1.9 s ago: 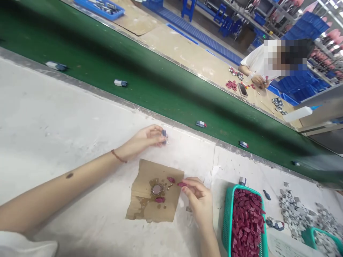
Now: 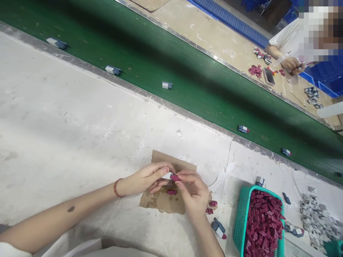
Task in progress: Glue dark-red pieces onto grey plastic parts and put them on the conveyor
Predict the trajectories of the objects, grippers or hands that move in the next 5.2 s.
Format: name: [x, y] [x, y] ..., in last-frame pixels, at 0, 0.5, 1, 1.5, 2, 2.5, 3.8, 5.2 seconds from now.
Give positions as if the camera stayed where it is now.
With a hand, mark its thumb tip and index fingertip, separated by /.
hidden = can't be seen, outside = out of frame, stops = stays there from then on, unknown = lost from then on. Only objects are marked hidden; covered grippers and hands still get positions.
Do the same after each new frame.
grey and blue plastic part: [167, 176] [168, 179] [196, 146] [223, 115] [231, 106] stops
dark-red plastic piece: [174, 178] [176, 180] [203, 143] [225, 113] [232, 102] stops
grey and blue plastic part: [167, 86] [167, 86] [167, 86] [167, 86] [167, 86] [203, 113] [166, 160] [172, 186]
dark-red plastic piece: hidden hidden hidden hidden [256, 225] [211, 185] hidden [177, 188]
left hand: [173, 168]/[173, 178] [173, 181]/[169, 187] unknown
right hand: [177, 180]/[176, 179] [178, 181]/[175, 182] [237, 200]/[231, 196] [257, 231]/[249, 227] [266, 225]/[256, 222] [215, 181]/[205, 182] [173, 184]/[166, 190] [180, 188]/[176, 192]

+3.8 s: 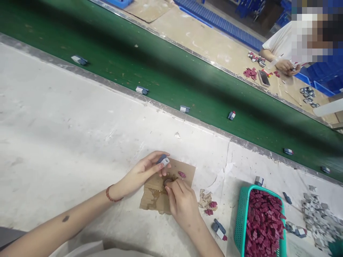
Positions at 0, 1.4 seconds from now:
grey and blue plastic part: [163, 161] [168, 185]
left hand: [167, 163]/[169, 158] [171, 187]/[181, 183]
right hand: [171, 185]/[165, 191] [178, 187]/[174, 191]

